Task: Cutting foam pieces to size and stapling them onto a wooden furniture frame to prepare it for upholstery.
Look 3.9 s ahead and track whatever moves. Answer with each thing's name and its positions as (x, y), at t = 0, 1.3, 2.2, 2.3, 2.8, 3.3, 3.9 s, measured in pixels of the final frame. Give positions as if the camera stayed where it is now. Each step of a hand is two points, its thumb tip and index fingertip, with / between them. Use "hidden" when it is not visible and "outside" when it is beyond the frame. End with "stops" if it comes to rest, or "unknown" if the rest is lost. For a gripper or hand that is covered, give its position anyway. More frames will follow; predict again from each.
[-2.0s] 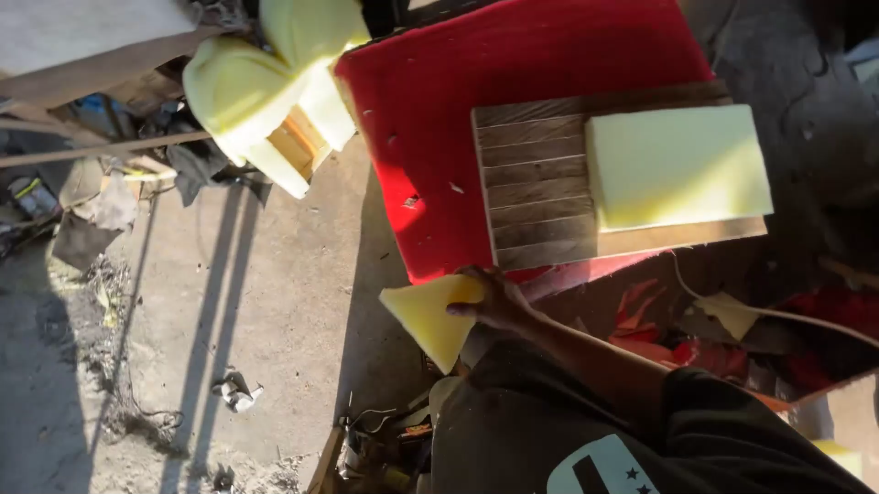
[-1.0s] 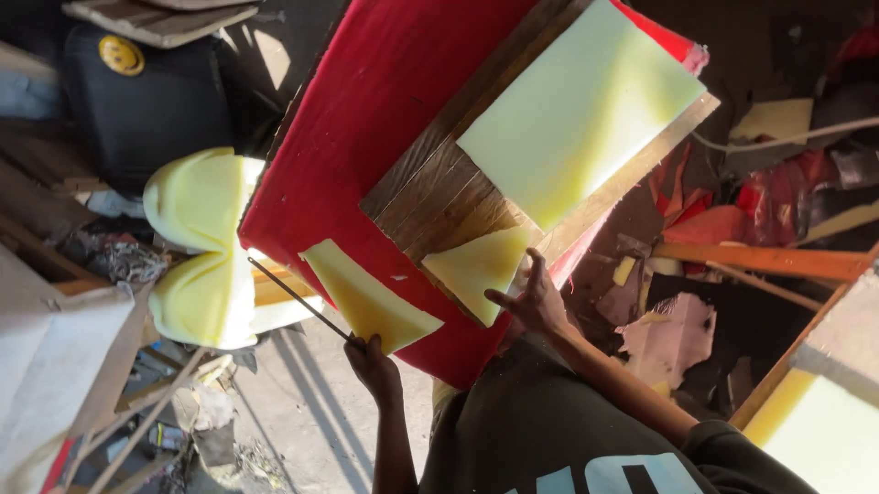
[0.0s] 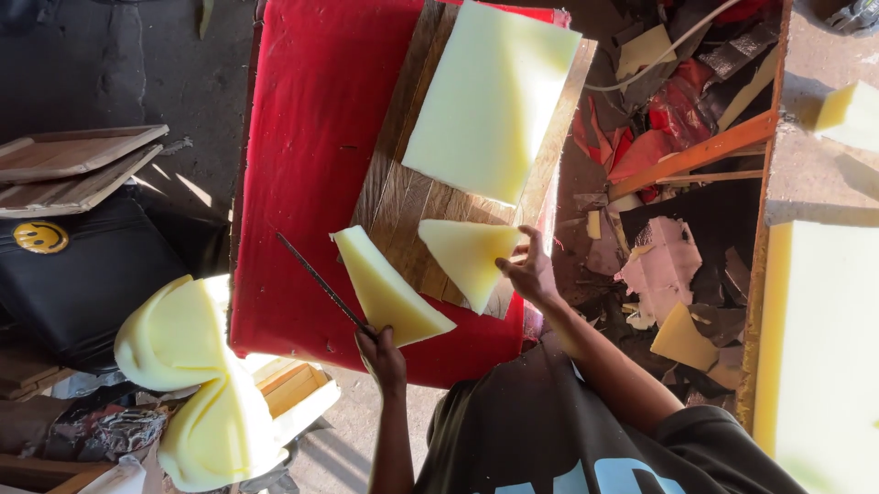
triangular yellow foam piece: (471, 257) (466, 239) stops
curved tapered yellow foam piece: (387, 292) (417, 264) (374, 314) (374, 322) (391, 257) (402, 243) (406, 251)
thin metal saw blade: (327, 287) (368, 248) (260, 279) (282, 277) (344, 270) (352, 246) (351, 250)
left hand: (389, 328)/(378, 334) (414, 292)/(401, 295) (326, 323)/(335, 336) (323, 319)/(329, 331) (399, 271)/(386, 288) (412, 260)/(394, 275) (415, 265)/(399, 280)
right hand: (500, 261)/(522, 226) (492, 245)/(506, 209) (471, 266)/(500, 210) (456, 306)/(467, 234) (441, 299)/(431, 268) (453, 285)/(469, 234) (464, 285)/(476, 237)

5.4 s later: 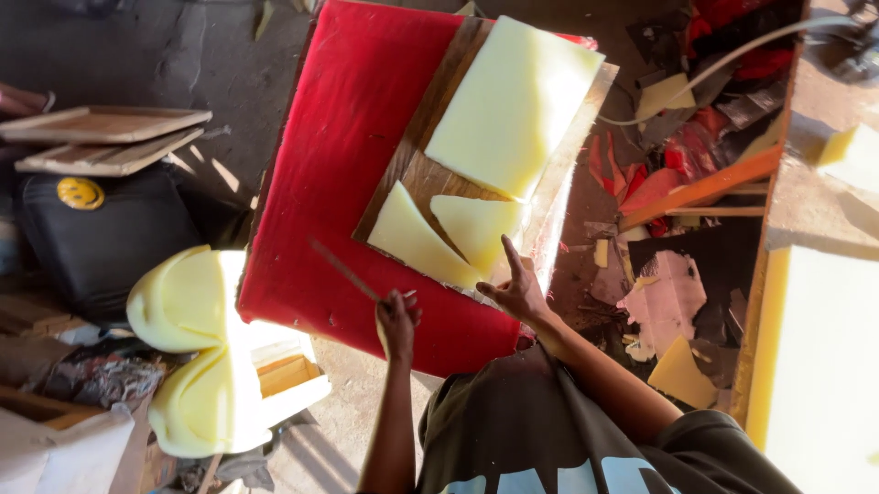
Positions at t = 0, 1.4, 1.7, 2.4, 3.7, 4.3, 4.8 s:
thin metal saw blade: (350, 274) (393, 315) stops
small yellow foam wedge: hidden outside outside (513, 227) (451, 178) stops
left hand: (394, 289)/(400, 300) (516, 341)/(507, 347) (549, 319)/(543, 323) (517, 247)/(472, 208) (444, 177)/(426, 180) (397, 195)/(368, 197) (438, 239)/(391, 249)
right hand: (480, 290)/(505, 241) outside (646, 308)/(656, 308) (550, 233)/(554, 244) (491, 224)/(482, 175) (489, 218)/(477, 184) (487, 218)/(474, 182)

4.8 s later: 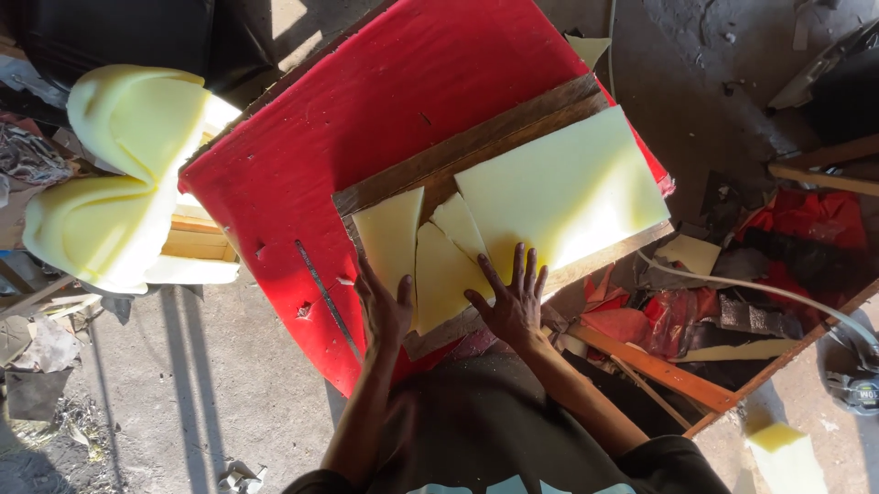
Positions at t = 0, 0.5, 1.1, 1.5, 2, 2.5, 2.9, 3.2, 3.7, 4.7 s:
long yellow foam strip: (790, 461) (790, 461) (790, 461) (790, 461) (731, 438) (688, 415) (663, 372) (582, 369) (603, 237) (572, 168)
small torn yellow foam chunk: hidden hidden hidden hidden hidden hidden (642, 313) (423, 177) (418, 178) (446, 186)
left hand: (409, 279)/(360, 255) (428, 311)/(390, 280) (497, 334)/(477, 301) (591, 371)/(586, 350) (788, 486)/(822, 450) (748, 449)/(734, 389) (660, 324)/(645, 312) (453, 189)/(439, 190) (419, 181)/(391, 167) (439, 195)/(437, 172)
right hand: (466, 293)/(479, 253) (472, 307)/(486, 267) (730, 472)/(764, 476) outside (749, 480)/(802, 457) (693, 418)/(699, 392) (640, 351)/(656, 352) (546, 348)/(575, 351) (518, 263)/(528, 247) (470, 244)/(450, 170)

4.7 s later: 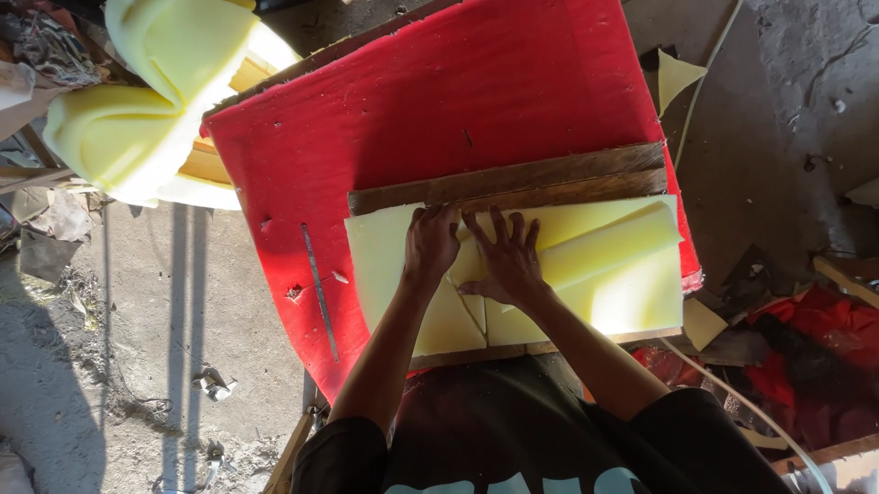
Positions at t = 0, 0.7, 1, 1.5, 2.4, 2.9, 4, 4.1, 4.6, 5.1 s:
small torn yellow foam chunk: (459, 224) (440, 225) stops
pneumatic staple gun with hose: outside outside outside outside outside outside outside outside (786, 429) (648, 395)
left hand: (449, 228)/(455, 205) (403, 262)/(374, 233) (410, 276)/(383, 241) (414, 289)/(378, 250) (502, 443)/(507, 428) outside outside/(783, 485) outside (803, 475)/(816, 420) (683, 432)/(651, 396)
right hand: (463, 293)/(467, 214) (459, 293)/(458, 219) (450, 294)/(459, 218) (464, 266)/(471, 217) outside outside outside outside (877, 453)/(869, 429) (689, 328)/(696, 257)

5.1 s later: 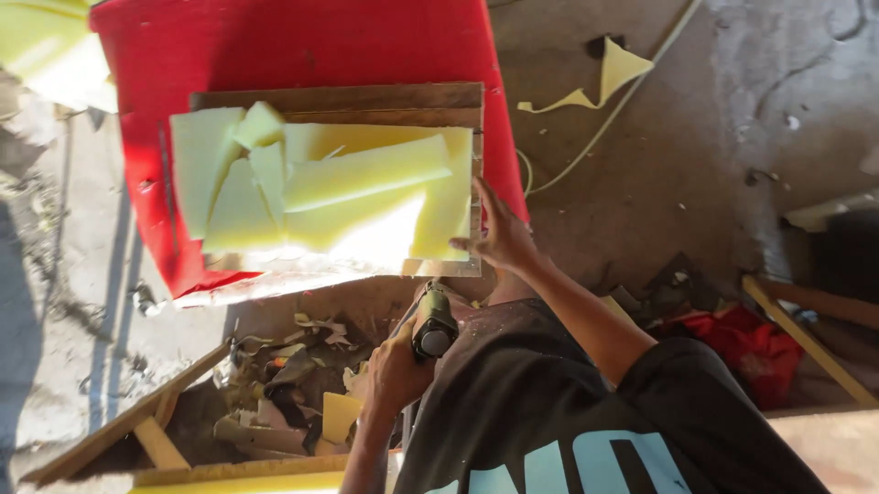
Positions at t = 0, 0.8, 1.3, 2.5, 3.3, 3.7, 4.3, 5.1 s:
pneumatic staple gun with hose: (431, 321) (440, 294) (450, 268) (441, 133) (453, 141) (436, 254) (325, 364) (311, 307)
left hand: (432, 349)/(422, 316) (448, 320)/(440, 298) (454, 294)/(444, 298) (470, 124)/(466, 132) (488, 133)/(484, 142) (432, 289)/(430, 279) (332, 404)/(329, 391) (317, 325)/(311, 320)
right hand: (448, 245)/(473, 181) (458, 240)/(449, 188) (456, 238)/(448, 189) (461, 160)/(479, 148) (459, 172)/(476, 159) (466, 157)/(497, 138) (307, 177)/(317, 120) (314, 180)/(325, 115)

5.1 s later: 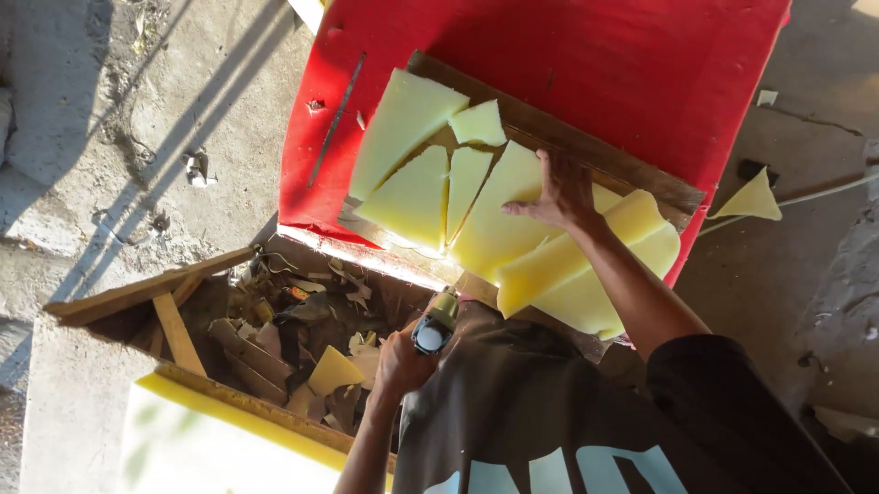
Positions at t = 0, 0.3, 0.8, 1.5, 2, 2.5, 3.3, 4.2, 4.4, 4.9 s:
pneumatic staple gun with hose: (435, 324) (433, 288) (438, 275) (451, 182) (493, 152) (471, 183) (288, 238) (340, 260) (359, 248) (364, 239)
left hand: (441, 350)/(430, 336) (430, 315)/(425, 305) (433, 293)/(425, 298) (462, 204)/(450, 212) (500, 160)/(496, 166) (481, 201)/(469, 217) (285, 269)/(282, 267) (336, 283)/(331, 282) (354, 275)/(350, 276) (365, 266)/(360, 270)
right hand: (501, 209)/(539, 149) (497, 202)/(537, 149) (496, 203)/(537, 151) (517, 185)/(524, 168) (512, 184)/(526, 167) (519, 184)/(535, 154) (383, 212)/(404, 166) (405, 210)/(419, 175) stops

